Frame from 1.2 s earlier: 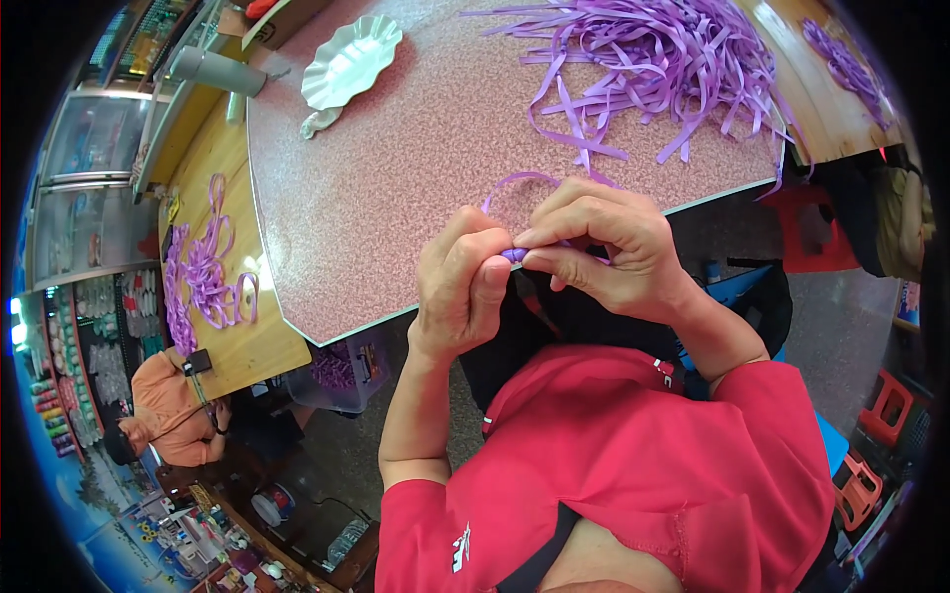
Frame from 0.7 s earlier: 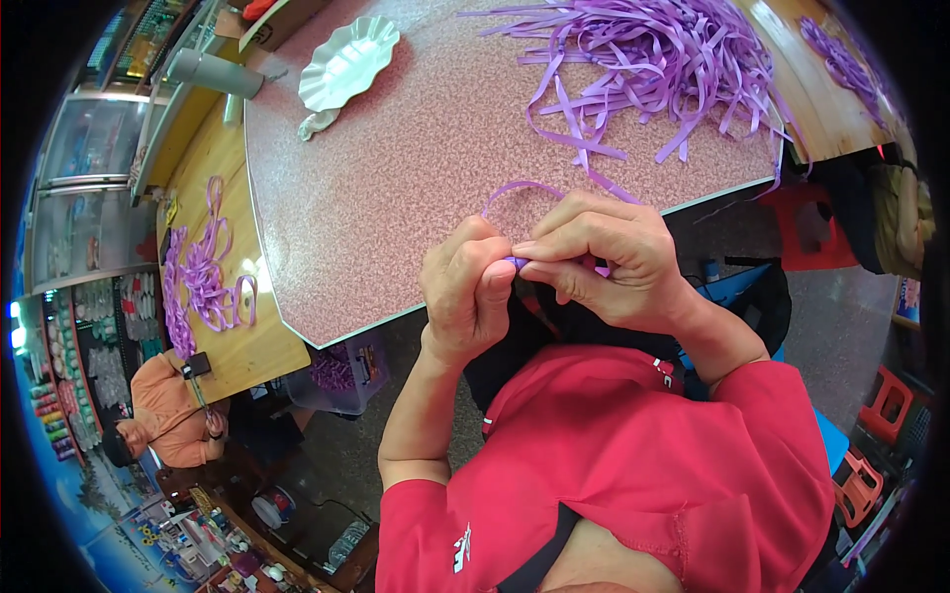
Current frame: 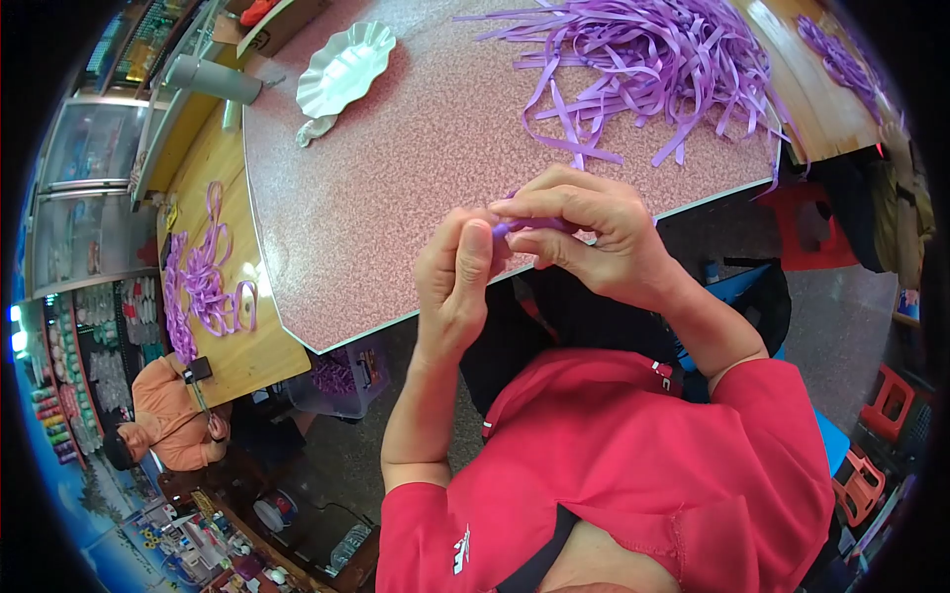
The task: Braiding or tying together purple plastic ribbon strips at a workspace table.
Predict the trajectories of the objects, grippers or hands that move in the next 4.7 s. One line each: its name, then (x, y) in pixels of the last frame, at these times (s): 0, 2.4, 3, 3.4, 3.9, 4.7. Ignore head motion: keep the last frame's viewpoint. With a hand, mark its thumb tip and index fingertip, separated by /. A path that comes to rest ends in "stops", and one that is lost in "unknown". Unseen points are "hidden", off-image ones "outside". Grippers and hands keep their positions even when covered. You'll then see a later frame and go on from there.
purple ribbon loop: (508, 227) (353, 285) stops
purple ribbon strip: hidden (430, 104) (427, 115) (430, 162) (415, 228) (426, 243)
left hand: (469, 224)/(496, 241) (356, 94)/(322, 85) (422, 135)/(423, 108) (423, 173)/(419, 164) (387, 253)/(403, 252) (436, 273)/(429, 269)
right hand: (522, 246)/(504, 214) (438, 104)/(442, 101) (432, 119)/(436, 119) (439, 164)/(445, 157) (436, 215)/(436, 207) (426, 252)/(433, 256)

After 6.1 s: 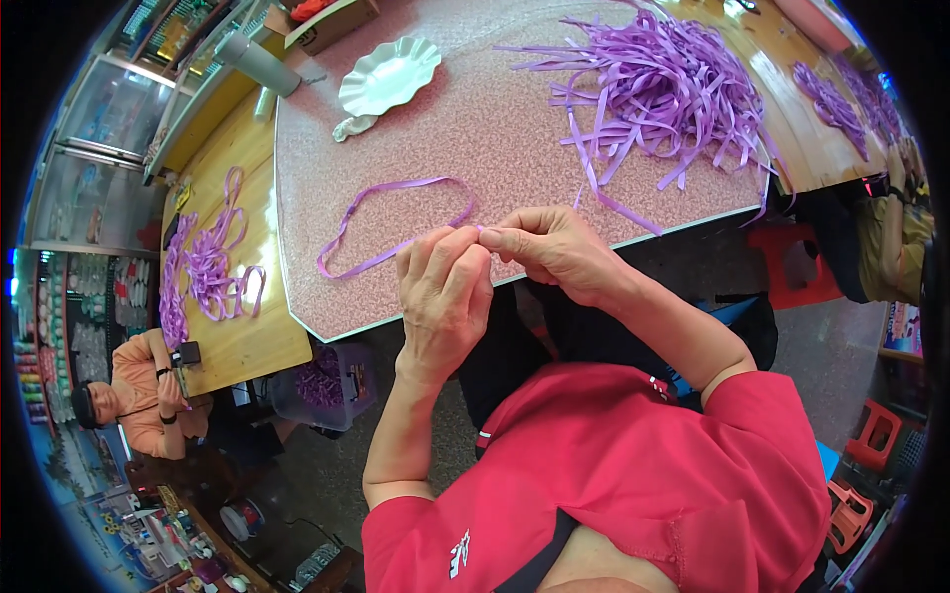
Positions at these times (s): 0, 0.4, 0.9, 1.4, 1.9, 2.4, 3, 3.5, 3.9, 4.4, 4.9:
purple ribbon strip: (479, 230) (483, 235) (499, 245) (496, 255) (502, 253) (510, 235) (511, 222) stops
left hand: (483, 258)/(482, 248) (479, 257)/(469, 254) (485, 249)/(477, 248) (479, 241)/(476, 234) (496, 249)/(491, 245) (507, 239)/(502, 234) (500, 228)/(504, 219) (495, 227)/(502, 217) (489, 223)/(504, 206) (491, 219)/(496, 203) (486, 221)/(493, 206)
right hand: (492, 235)/(492, 255) (492, 238)/(486, 246) (504, 249)/(501, 247) (507, 259)/(504, 248) (511, 260)/(510, 248) (521, 246)/(521, 233) (524, 222)/(522, 214) (518, 227)/(520, 217) (522, 216)/(524, 208) (521, 215)/(519, 203) (520, 225)/(512, 221)

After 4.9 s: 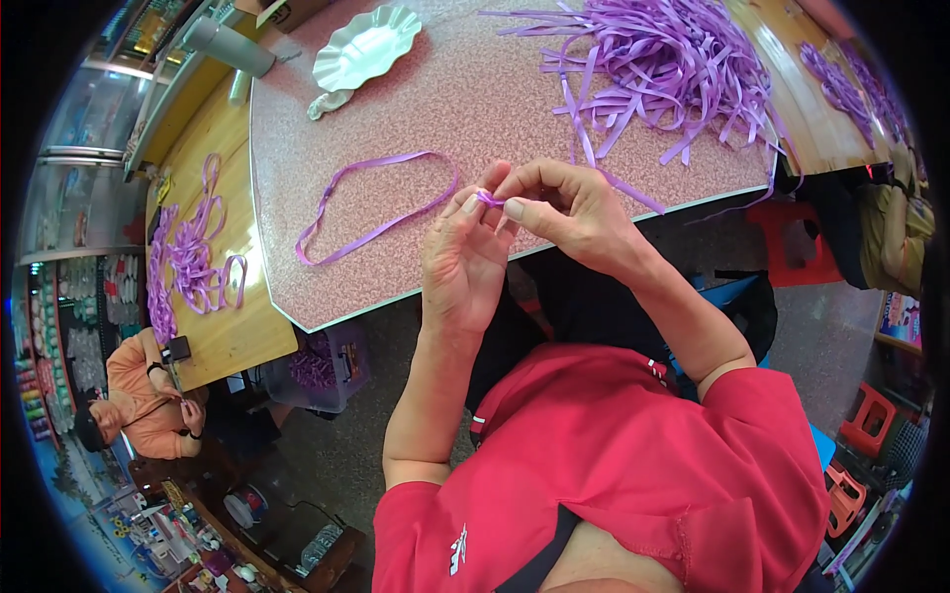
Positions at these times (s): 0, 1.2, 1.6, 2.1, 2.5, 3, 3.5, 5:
purple ribbon strip: (491, 200) (493, 207) (503, 208) (501, 209) (502, 207) (503, 196) (506, 218) (473, 208)
left hand: (471, 201)/(479, 184) (495, 216)/(488, 209) (499, 216)/(486, 207) (499, 217)/(497, 214) (480, 210)/(472, 202) (493, 208)/(499, 205) (475, 215)/(477, 224) (428, 246)/(426, 240)
right hand: (509, 205)/(500, 199) (509, 207)/(512, 199) (520, 196)/(511, 212) (510, 211)/(510, 213) (520, 189)/(519, 205) (519, 185)/(511, 191) (526, 181)/(516, 156) (501, 211)/(503, 206)

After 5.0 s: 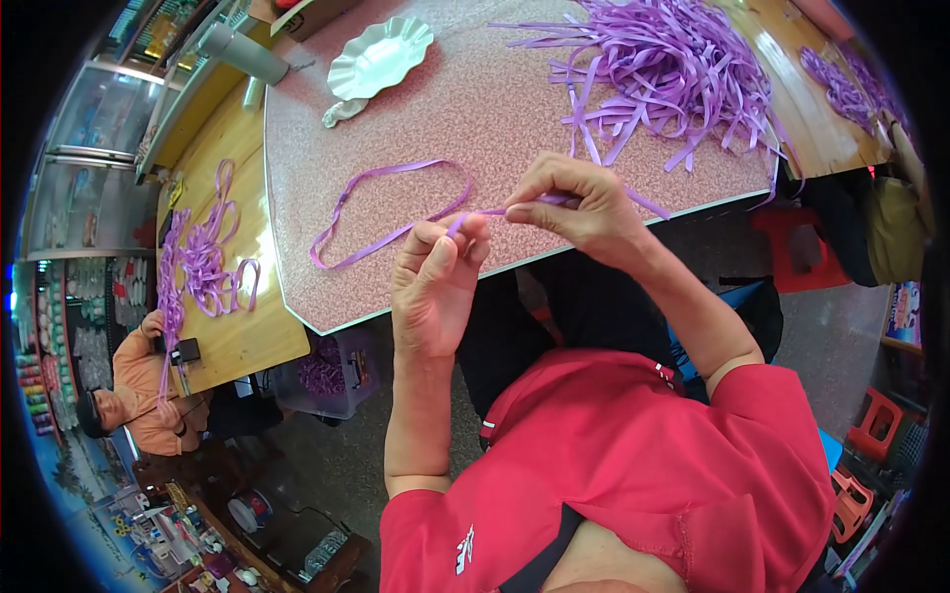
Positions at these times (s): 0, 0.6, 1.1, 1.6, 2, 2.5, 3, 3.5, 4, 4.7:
purple ribbon strip: (487, 212) (491, 210) (481, 217) (505, 247) (497, 222) (496, 213) stops
left hand: (443, 248)/(442, 242) (496, 239)/(499, 233) (473, 240)/(471, 237) (495, 237)/(501, 237) (493, 232)/(498, 227) (485, 224)/(495, 214) (487, 223)/(487, 213) (489, 217)/(482, 206) (497, 216)/(482, 197) (500, 218)/(491, 208)
right hand: (513, 216)/(515, 211) (496, 216)/(498, 230) (495, 220)/(488, 220) (524, 247)/(511, 241) (517, 229)/(512, 220) (509, 210)/(503, 209) (508, 207)/(502, 217) (512, 200)/(505, 209) (519, 199)/(520, 218) (520, 196)/(515, 216)

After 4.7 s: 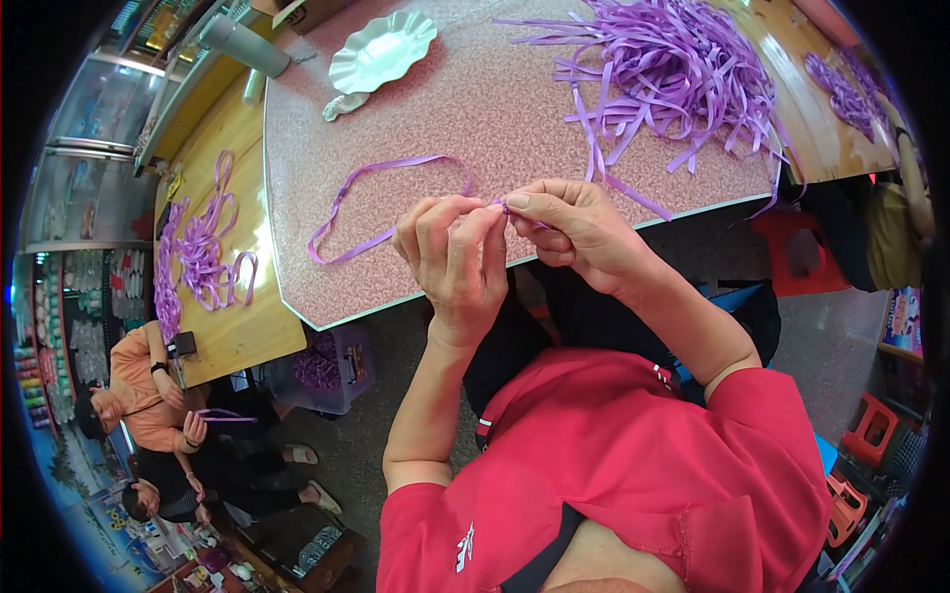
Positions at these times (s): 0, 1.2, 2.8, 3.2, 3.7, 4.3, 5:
purple ribbon strip: (503, 208) (512, 215) (538, 217) (540, 213) (550, 217) (561, 219) (560, 221)
left hand: (500, 216)/(492, 205) (500, 218)/(489, 197) (523, 219)/(515, 217) (531, 221)/(524, 217) (541, 223)/(534, 219) (539, 230)/(539, 220) (538, 232)/(542, 222)
right hand: (521, 194)/(516, 214) (521, 199)/(523, 220) (548, 223)/(548, 217) (549, 221)/(551, 214) (556, 223)/(558, 217) (556, 226)/(547, 212) (556, 231)/(549, 219)

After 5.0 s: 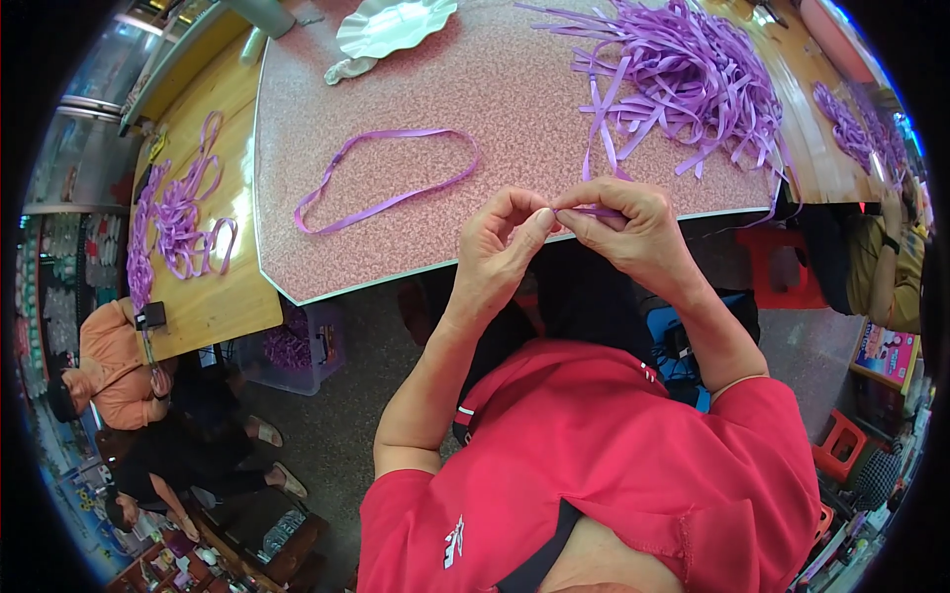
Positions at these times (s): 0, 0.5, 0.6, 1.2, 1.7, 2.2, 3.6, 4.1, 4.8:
purple ribbon strip: (572, 209) (556, 211) (562, 206) (565, 210) (560, 212) (560, 219) (543, 204) (544, 208) (533, 200)
left hand: (548, 217)/(551, 208) (547, 214)/(553, 211) (546, 213)/(552, 210) (549, 212)/(552, 211) (549, 215)/(549, 214) (557, 226)/(560, 188) (501, 208)/(503, 176) (525, 211)/(526, 198) (527, 213)/(523, 206)
right hand: (567, 218)/(561, 205) (569, 218)/(562, 204) (570, 218)/(565, 203) (569, 217)/(563, 204) (575, 216)/(572, 207) (574, 215)/(572, 214) (563, 214)/(559, 211) (565, 210)/(558, 214) (551, 206)/(546, 200)

